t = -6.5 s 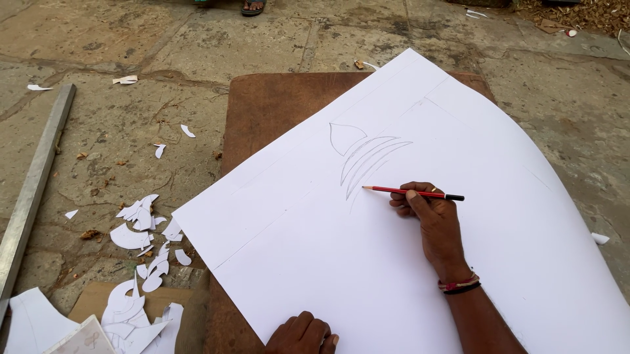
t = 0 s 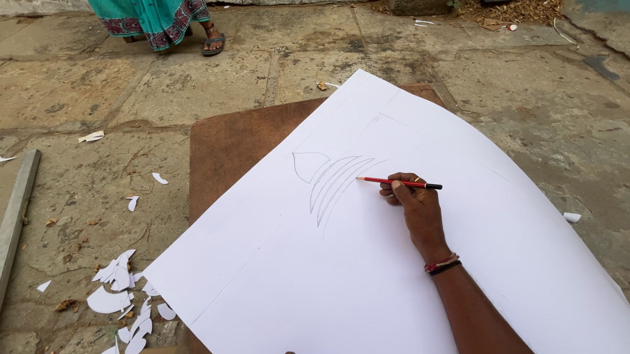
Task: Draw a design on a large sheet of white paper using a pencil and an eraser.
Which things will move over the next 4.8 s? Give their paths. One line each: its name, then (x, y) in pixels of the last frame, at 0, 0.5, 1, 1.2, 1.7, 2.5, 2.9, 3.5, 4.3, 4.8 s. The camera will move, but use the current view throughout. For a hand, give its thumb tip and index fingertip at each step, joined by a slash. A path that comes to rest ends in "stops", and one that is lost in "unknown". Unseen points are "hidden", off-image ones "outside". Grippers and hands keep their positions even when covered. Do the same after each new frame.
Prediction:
red and black pencil: (399, 183) (387, 192) (379, 202) (377, 207) (372, 217) (420, 290) (418, 282) (420, 272) (389, 258) hidden
large white paper sheet: (389, 244) (389, 244) (389, 244) (389, 244) (389, 244) (389, 244) (387, 245) (373, 256) (347, 267) (347, 267)
right hand: (396, 181)/(388, 179) (383, 192)/(375, 191) (376, 203)/(368, 204) (375, 208)/(367, 210) (371, 218)/(363, 219) (423, 289)/(409, 278) (422, 282)/(407, 275) (419, 264)/(404, 268) (386, 251)/(375, 259) unknown

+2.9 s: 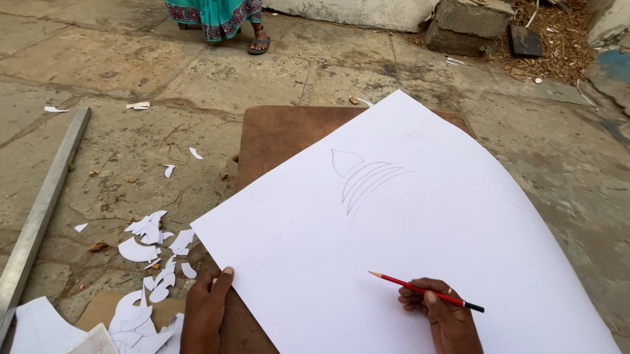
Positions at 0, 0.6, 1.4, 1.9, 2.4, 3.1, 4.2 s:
red and black pencil: (426, 291) (431, 280) (404, 263) hidden hidden (375, 245) (373, 245)
large white paper sheet: (406, 250) (396, 256) (373, 262) stops
left hand: (228, 269)/(232, 276) (227, 274)/(224, 272) (199, 319)/(198, 321) (319, 351)/outside (320, 351)/outside outside outside
right hand: (430, 291)/(415, 283) (431, 273)/(416, 275) (402, 256)/(390, 262) unknown

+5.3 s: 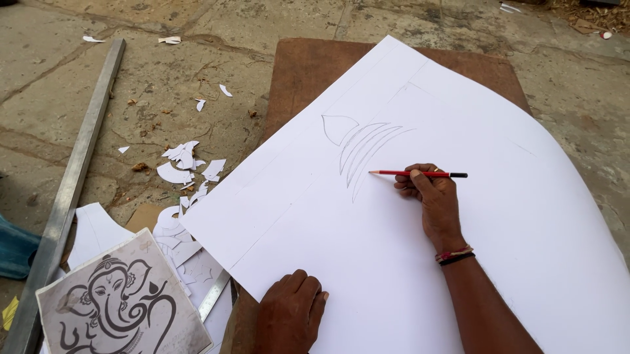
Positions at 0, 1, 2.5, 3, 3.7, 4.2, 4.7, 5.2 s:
red and black pencil: (418, 173) (413, 187) (436, 165) (447, 162) (463, 159) (438, 170) (449, 182) (444, 197)
small eraser in red and white sleeve: hidden hidden hidden hidden hidden (326, 247) (343, 219) (374, 173)
large white paper sheet: (409, 212) (409, 212) (409, 212) (409, 212) (409, 212) (427, 214) stops
left hand: (324, 294)/(316, 295) (325, 294)/(318, 294) (317, 302)/(308, 303) (337, 292)/(324, 296) (369, 260)/(360, 263) (331, 246)/(329, 237) (344, 215)/(349, 219) (374, 169)/(373, 167)
right hand: (415, 171)/(408, 171) (407, 186)/(398, 188) (430, 160)/(423, 159) unknown

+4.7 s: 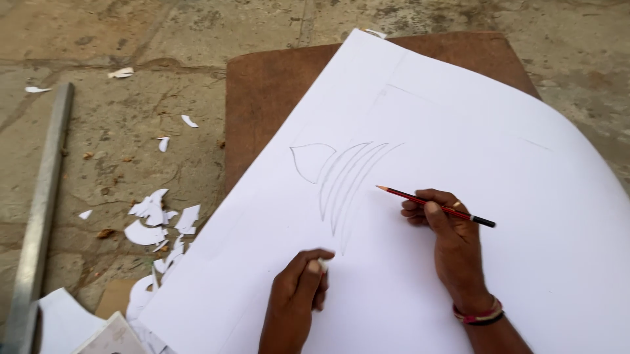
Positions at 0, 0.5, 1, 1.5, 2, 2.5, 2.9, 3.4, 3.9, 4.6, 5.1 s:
red and black pencil: (436, 206) (433, 225) (415, 227) (417, 228) (418, 226) (420, 229) (417, 228) (417, 229) (393, 211) (435, 208) (409, 199)
small eraser in red and white sleeve: (322, 265) (345, 211) (373, 181) (368, 194) (352, 237) (363, 208) (344, 249) (380, 173) (208, 251) (175, 240) (274, 291)
large white paper sheet: (420, 239) (420, 239) (420, 239) (420, 239) (420, 239) (420, 239) (420, 239) (420, 239) (413, 241) (409, 243) (408, 243)
left hand: (320, 263)/(330, 262) (344, 208)/(344, 202) (372, 181)/(366, 178) (366, 193)/(357, 198) (351, 238)/(343, 243) (360, 210)/(353, 212) (343, 247)/(337, 247) (379, 173)/(372, 173) (212, 254)/(211, 248) (184, 244)/(180, 239) (271, 291)/(270, 285)
right hand: (431, 203)/(418, 195) (422, 224)/(417, 206) (399, 243)/(400, 216) (399, 246)/(401, 216) (399, 244)/(404, 218) (401, 246)/(406, 220) (399, 245)/(404, 219) (399, 247)/(403, 220) (367, 245)/(382, 196) (431, 200)/(415, 187) (403, 196)/(393, 193)

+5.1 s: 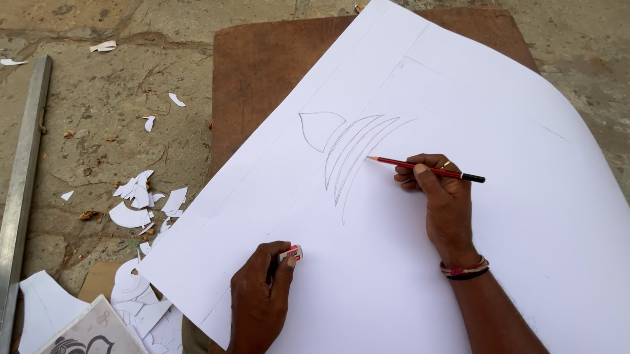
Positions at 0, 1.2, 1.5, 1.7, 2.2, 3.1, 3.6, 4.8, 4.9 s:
red and black pencil: (426, 168) (420, 174) (417, 178) (414, 182) (409, 190) (422, 192) (423, 195) (406, 202) (405, 208)
small eraser in red and white sleeve: (290, 255) (294, 255) (295, 254) (296, 252) (295, 251) (341, 221) (349, 207) (299, 261) (299, 262)
left hand: (288, 254)/(286, 249) (294, 257)/(292, 252) (294, 257)/(292, 251) (293, 257)/(292, 250) (294, 255)/(291, 248) (343, 222)/(336, 217) (350, 205)/(342, 208) (301, 265)/(297, 259) (301, 266)/(296, 259)
right hand: (421, 165)/(410, 162) (412, 172)/(402, 169) (410, 176)/(400, 174) (408, 180)/(397, 178) (402, 189)/(391, 191) (414, 192)/(405, 174) (408, 196)/(402, 183) (398, 202)/(387, 201) (396, 207)/(385, 208)

